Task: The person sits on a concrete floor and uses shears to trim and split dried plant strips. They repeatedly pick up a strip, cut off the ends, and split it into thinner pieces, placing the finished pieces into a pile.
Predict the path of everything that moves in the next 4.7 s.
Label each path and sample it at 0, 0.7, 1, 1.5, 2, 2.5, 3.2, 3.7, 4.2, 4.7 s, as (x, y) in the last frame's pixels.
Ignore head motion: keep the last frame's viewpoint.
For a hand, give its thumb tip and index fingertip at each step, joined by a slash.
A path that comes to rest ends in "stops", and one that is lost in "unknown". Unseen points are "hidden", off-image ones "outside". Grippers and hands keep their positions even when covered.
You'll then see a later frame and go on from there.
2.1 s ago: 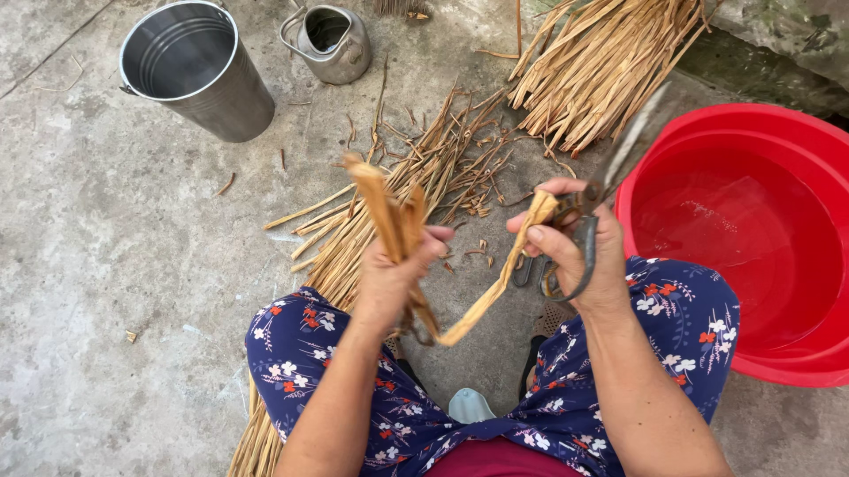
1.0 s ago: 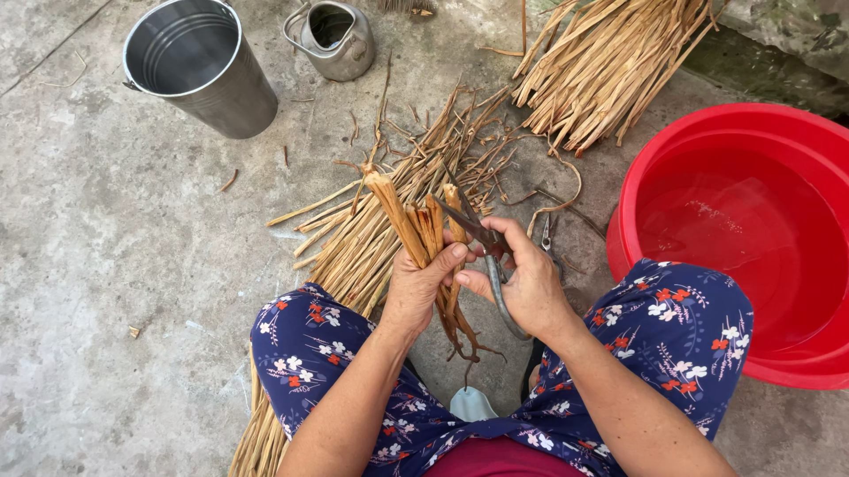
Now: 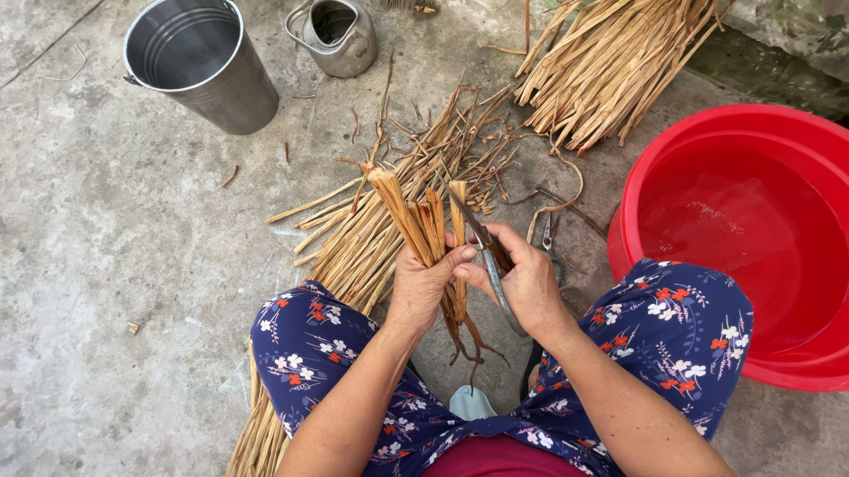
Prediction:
large metal shears: (484, 240) (523, 213) (538, 208) (541, 200) (498, 227) (483, 234) (482, 239) (485, 225) (523, 209) (524, 223)
bunch of dried plant strips: (442, 265) (465, 270) (465, 269) (469, 273) (445, 261) (444, 260) (441, 261) (447, 263) (459, 267) (457, 267)
left hand: (466, 250)/(455, 241) (493, 268)/(494, 266) (493, 260)/(492, 257) (485, 264)/(486, 248) (461, 241)/(460, 237) (457, 239)/(456, 238) (455, 241)/(453, 238) (461, 242)/(462, 241) (476, 252)/(480, 257) (472, 244)/(474, 231)
right hand: (456, 274)/(475, 234) (478, 246)/(499, 206) (494, 230)/(522, 192) (502, 231)/(517, 195) (467, 261)/(489, 210) (457, 271)/(478, 228) (453, 281)/(477, 230) (466, 262)/(479, 240) (484, 238)/(495, 210) (478, 248)/(496, 213)

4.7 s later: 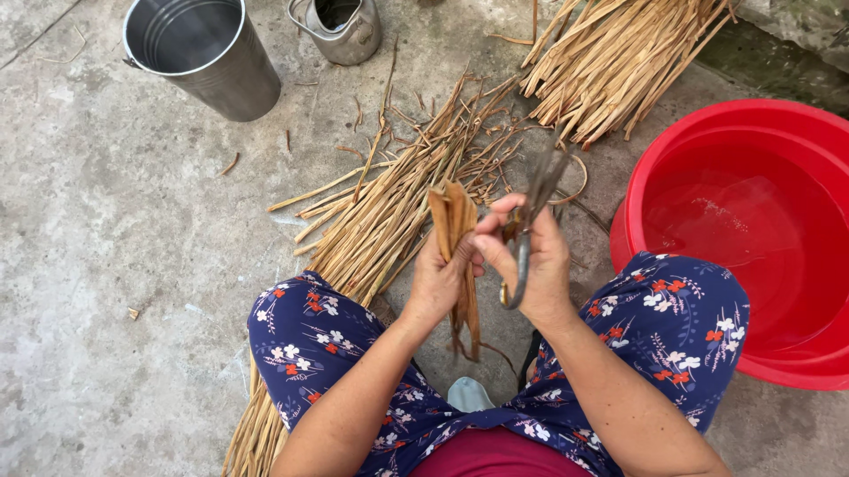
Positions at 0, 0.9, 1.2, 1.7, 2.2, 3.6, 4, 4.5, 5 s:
large metal shears: (527, 215) (543, 201) (540, 206) (486, 229) (481, 230) (539, 202) (553, 197) (524, 222) (543, 199)
bunch of dried plant strips: (458, 258) (456, 263) (464, 263) (445, 253) (444, 253) (474, 265) (474, 266) (468, 242) (463, 259)
left hand: (474, 236)/(476, 223) (485, 255)/(481, 243) (481, 252)/(485, 244) (452, 232)/(455, 223) (450, 231)/(455, 226) (497, 261)/(491, 217) (495, 258)/(497, 230) (487, 248)/(471, 229) (459, 235)/(474, 229)
right hand: (479, 240)/(498, 204) (493, 234)/(511, 195) (489, 234)/(512, 195) (453, 271)/(486, 214) (451, 271)/(480, 223) (493, 231)/(509, 198) (502, 225)/(521, 192) (477, 244)/(503, 209) (500, 232)/(512, 195)

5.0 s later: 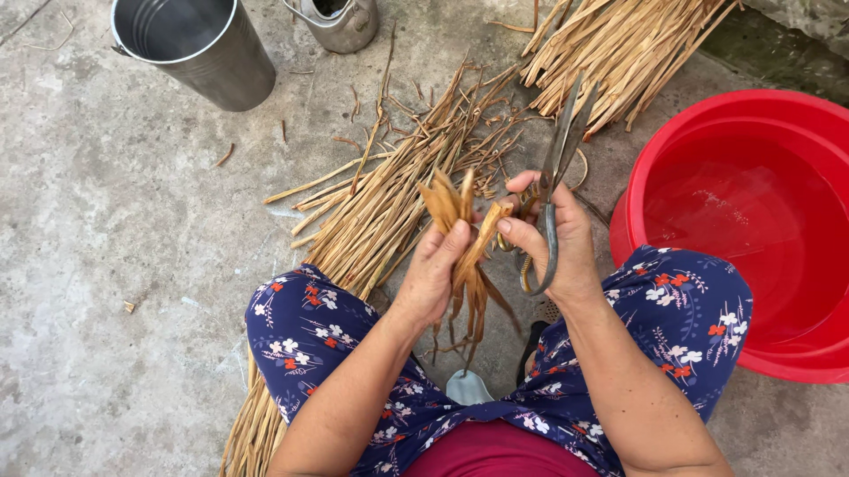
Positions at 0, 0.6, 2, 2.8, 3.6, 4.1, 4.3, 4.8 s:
large metal shears: (547, 189) (539, 203) (473, 232) (478, 228) (471, 217) (622, 174) (560, 232) (461, 297)
bunch of dried plant strips: (464, 252) (453, 243) (433, 241) (442, 245) (446, 232) (544, 191) (472, 234) (373, 183)
left hand: (460, 227)/(475, 221) (477, 244)/(474, 227) (440, 222)/(440, 215) (451, 224)/(454, 217) (459, 215)/(466, 192) (454, 207)/(489, 233) (426, 189)/(464, 183) (358, 138)/(379, 123)
right hand: (502, 223)/(515, 186) (486, 232)/(511, 190) (442, 273)/(475, 217) (452, 261)/(473, 229) (453, 253)/(474, 205) (522, 205)/(560, 166) (489, 262)/(510, 216) (480, 318)/(450, 281)

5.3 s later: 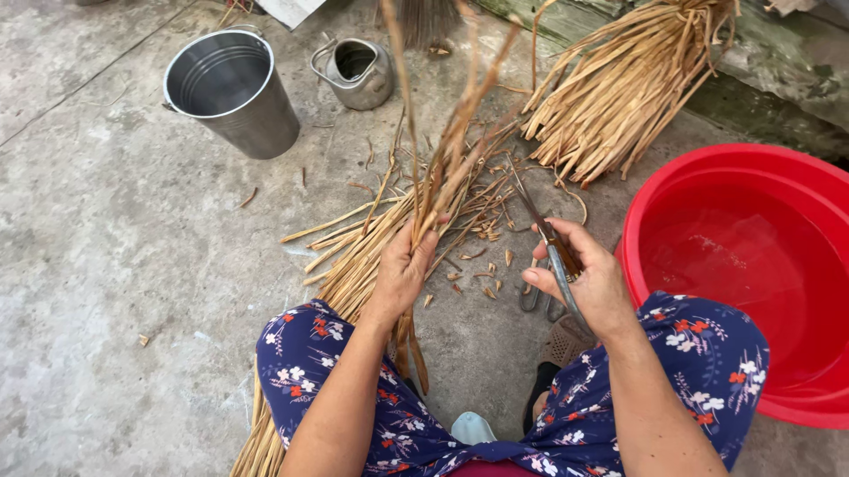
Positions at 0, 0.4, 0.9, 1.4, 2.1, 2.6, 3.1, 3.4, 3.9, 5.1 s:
large metal shears: (548, 236) (555, 237) (546, 241) (542, 246) (596, 228) (608, 228) (597, 227) (594, 230) (499, 267) (452, 278)
bunch of dried plant strips: (422, 225) (440, 237) (437, 237) (437, 238) (435, 248) (437, 262) (426, 257) (411, 241) (406, 245) (405, 245)
left hand: (436, 233)/(446, 216) (453, 248)/(463, 231) (447, 252)/(442, 231) (445, 251)/(437, 229) (443, 260)/(438, 232) (446, 273)/(448, 250) (437, 266)/(441, 252) (418, 245)/(439, 240) (422, 247)/(428, 235) (407, 223)/(422, 233)
right hand: (524, 276)/(541, 228) (535, 271)/(543, 238) (524, 283)/(547, 238) (527, 284)/(544, 242) (563, 259)/(579, 227) (572, 254)/(589, 225) (565, 251)/(578, 225) (558, 257)/(566, 239) (485, 306)/(494, 280) (442, 325)/(456, 271)

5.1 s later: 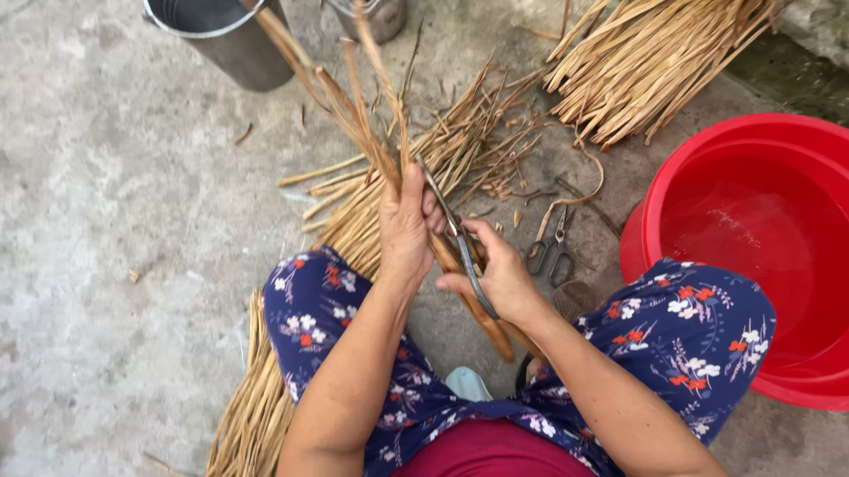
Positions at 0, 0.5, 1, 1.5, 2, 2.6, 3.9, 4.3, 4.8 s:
large metal shears: (455, 231) (580, 158) (645, 163) (652, 176) (648, 233) (606, 241) (500, 213) (485, 188) (574, 171)
bunch of dried plant strips: (409, 192) (545, 193) (159, 412) (284, 417) hidden hidden hidden hidden hidden
bunch of dried plant strips: hidden hidden hidden hidden hidden hidden (460, 189) (457, 208) (468, 235)
left hand: (413, 169)/(428, 181) (563, 259)/(561, 238) (143, 398)/(160, 377) (277, 371)/(315, 356) (387, 317)/(380, 305) (402, 289)/(383, 275) (417, 187)/(437, 187) (472, 180)/(464, 165) (495, 231)/(498, 205)
right hand: (442, 277)/(460, 223) (554, 187)/(560, 164) (633, 161)/(630, 156) (628, 190)/(627, 181) (623, 254)/(623, 234) (586, 271)/(586, 244) (464, 226)/(469, 172) (470, 206)/(472, 190) (530, 193)/(558, 161)

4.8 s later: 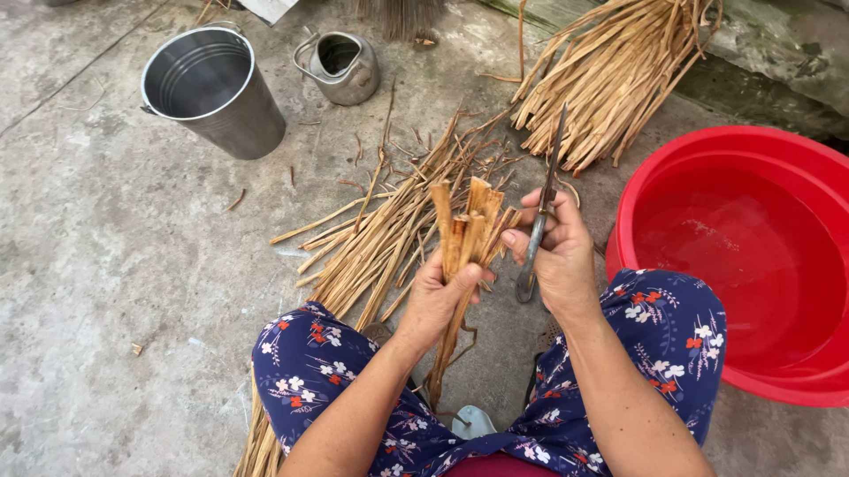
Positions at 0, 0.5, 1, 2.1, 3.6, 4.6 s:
large metal shears: (543, 209) (535, 219) (478, 251) (523, 244) (564, 217) (547, 227)
bunch of dried plant strips: (455, 278) (449, 276) (434, 272) (445, 274) (451, 286) (443, 285)
left hand: (479, 272)/(480, 246) (467, 263)/(467, 253) (452, 250)/(449, 242) (459, 257)/(457, 250) (476, 271)/(481, 265) (469, 271)/(472, 260)
right hand: (506, 234)/(527, 202) (492, 250)/(511, 210) (451, 294)/(474, 237) (483, 268)/(493, 245) (501, 252)/(522, 213) (496, 256)/(516, 216)

